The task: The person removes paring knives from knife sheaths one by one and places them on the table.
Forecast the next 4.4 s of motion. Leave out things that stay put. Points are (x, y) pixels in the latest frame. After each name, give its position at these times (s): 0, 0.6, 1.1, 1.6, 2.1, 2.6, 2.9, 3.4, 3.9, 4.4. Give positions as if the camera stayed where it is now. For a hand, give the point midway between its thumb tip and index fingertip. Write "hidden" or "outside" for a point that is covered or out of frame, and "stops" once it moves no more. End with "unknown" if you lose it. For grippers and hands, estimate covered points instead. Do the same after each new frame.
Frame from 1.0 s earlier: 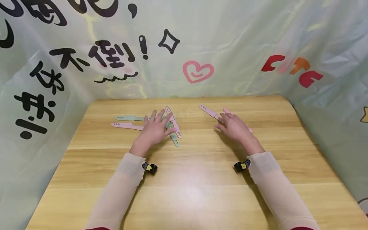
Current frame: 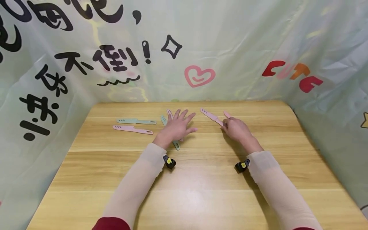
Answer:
light pink paring knife with steel blade: (220, 122) (220, 124) (216, 126) (214, 129) (208, 132) (203, 132) (201, 132) (199, 131) (197, 132) (196, 135)
light pink slotted knife sheath: (209, 114) (210, 118) (208, 123) (205, 126) (200, 129) (196, 130) (194, 131) (193, 131) (191, 132) (191, 134)
right hand: (226, 128) (227, 128) (225, 129) (222, 132) (217, 134) (207, 132) (205, 133) (204, 133) (202, 134) (203, 137)

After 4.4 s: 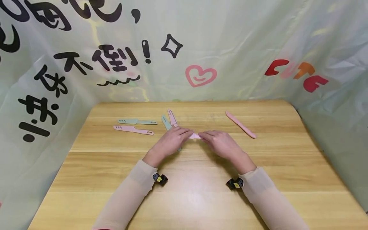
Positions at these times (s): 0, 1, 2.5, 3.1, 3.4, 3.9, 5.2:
light pink paring knife with steel blade: (197, 136) (199, 135) (200, 129) (202, 129) (203, 128) (205, 127) (211, 125)
light pink slotted knife sheath: (191, 135) (189, 135) (188, 129) (187, 127) (186, 127) (186, 126) (183, 124)
left hand: (194, 135) (192, 136) (189, 130) (187, 128) (187, 128) (185, 127) (182, 126)
right hand: (204, 138) (206, 138) (208, 132) (211, 131) (211, 131) (213, 130) (219, 128)

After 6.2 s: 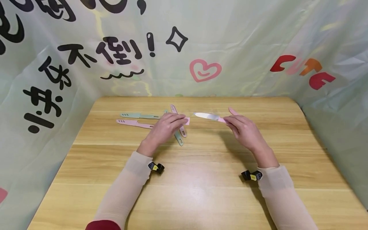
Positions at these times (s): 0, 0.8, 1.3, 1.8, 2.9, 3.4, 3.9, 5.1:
light pink paring knife with steel blade: (220, 119) (224, 121) (232, 125) (241, 130) (249, 139) (250, 145) stops
light pink slotted knife sheath: (186, 121) (207, 132) (220, 142) (232, 150) (234, 153) (234, 153) (240, 155) (243, 155)
left hand: (188, 123) (209, 132) (224, 143) (238, 151) (239, 153) (239, 153) (248, 156) (248, 162)
right hand: (229, 122) (234, 125) (242, 129) (249, 134) (256, 145) (257, 151) stops

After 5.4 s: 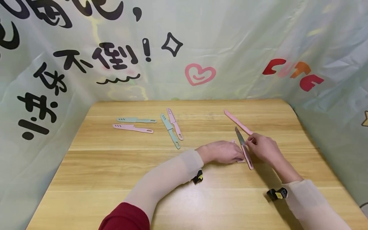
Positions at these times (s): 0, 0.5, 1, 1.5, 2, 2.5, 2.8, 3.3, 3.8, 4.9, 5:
salmon pink paring knife: (240, 124) (240, 124) (240, 124) (240, 124) (240, 124) (239, 124) (237, 124) (231, 128) (222, 130) (207, 135) (204, 135)
salmon pink knife sheath: (231, 116) (231, 116) (230, 116) (230, 116) (230, 117) (229, 117) (226, 117) (223, 124) (213, 127) (199, 134) (197, 135)
left hand: (246, 162) (243, 163) (244, 163) (242, 159) (237, 148) (231, 141) (228, 135) (223, 126) (217, 125) (202, 134) (200, 135)
right hand: (251, 142) (252, 128) (248, 127) (246, 127) (246, 127) (246, 127) (243, 126) (234, 128) (226, 131) (211, 137) (209, 137)

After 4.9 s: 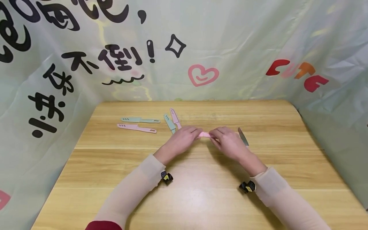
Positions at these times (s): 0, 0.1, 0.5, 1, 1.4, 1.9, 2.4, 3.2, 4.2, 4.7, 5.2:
salmon pink paring knife: (209, 135) (207, 135) (202, 136) (201, 135) (200, 134) (199, 135) (199, 137) (200, 138) stops
salmon pink knife sheath: (202, 134) (199, 135) (195, 135) (195, 135) (195, 134) (195, 135) (194, 137) stops
left hand: (204, 134) (203, 135) (198, 136) (197, 136) (195, 136) (195, 137) (196, 139) stops
right hand: (214, 137) (212, 137) (206, 137) (205, 137) (204, 136) (206, 137) (204, 140) stops

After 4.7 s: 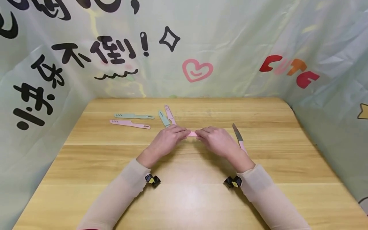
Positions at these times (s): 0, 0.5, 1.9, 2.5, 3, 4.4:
salmon pink paring knife: (195, 134) (195, 134) (196, 133) (198, 132) (200, 131) (207, 126)
salmon pink knife sheath: (190, 134) (190, 134) (188, 133) (187, 132) (185, 130) (178, 125)
left hand: (191, 135) (191, 135) (190, 135) (189, 134) (187, 132) (180, 126)
right hand: (199, 136) (199, 136) (201, 135) (203, 134) (206, 133) (211, 128)

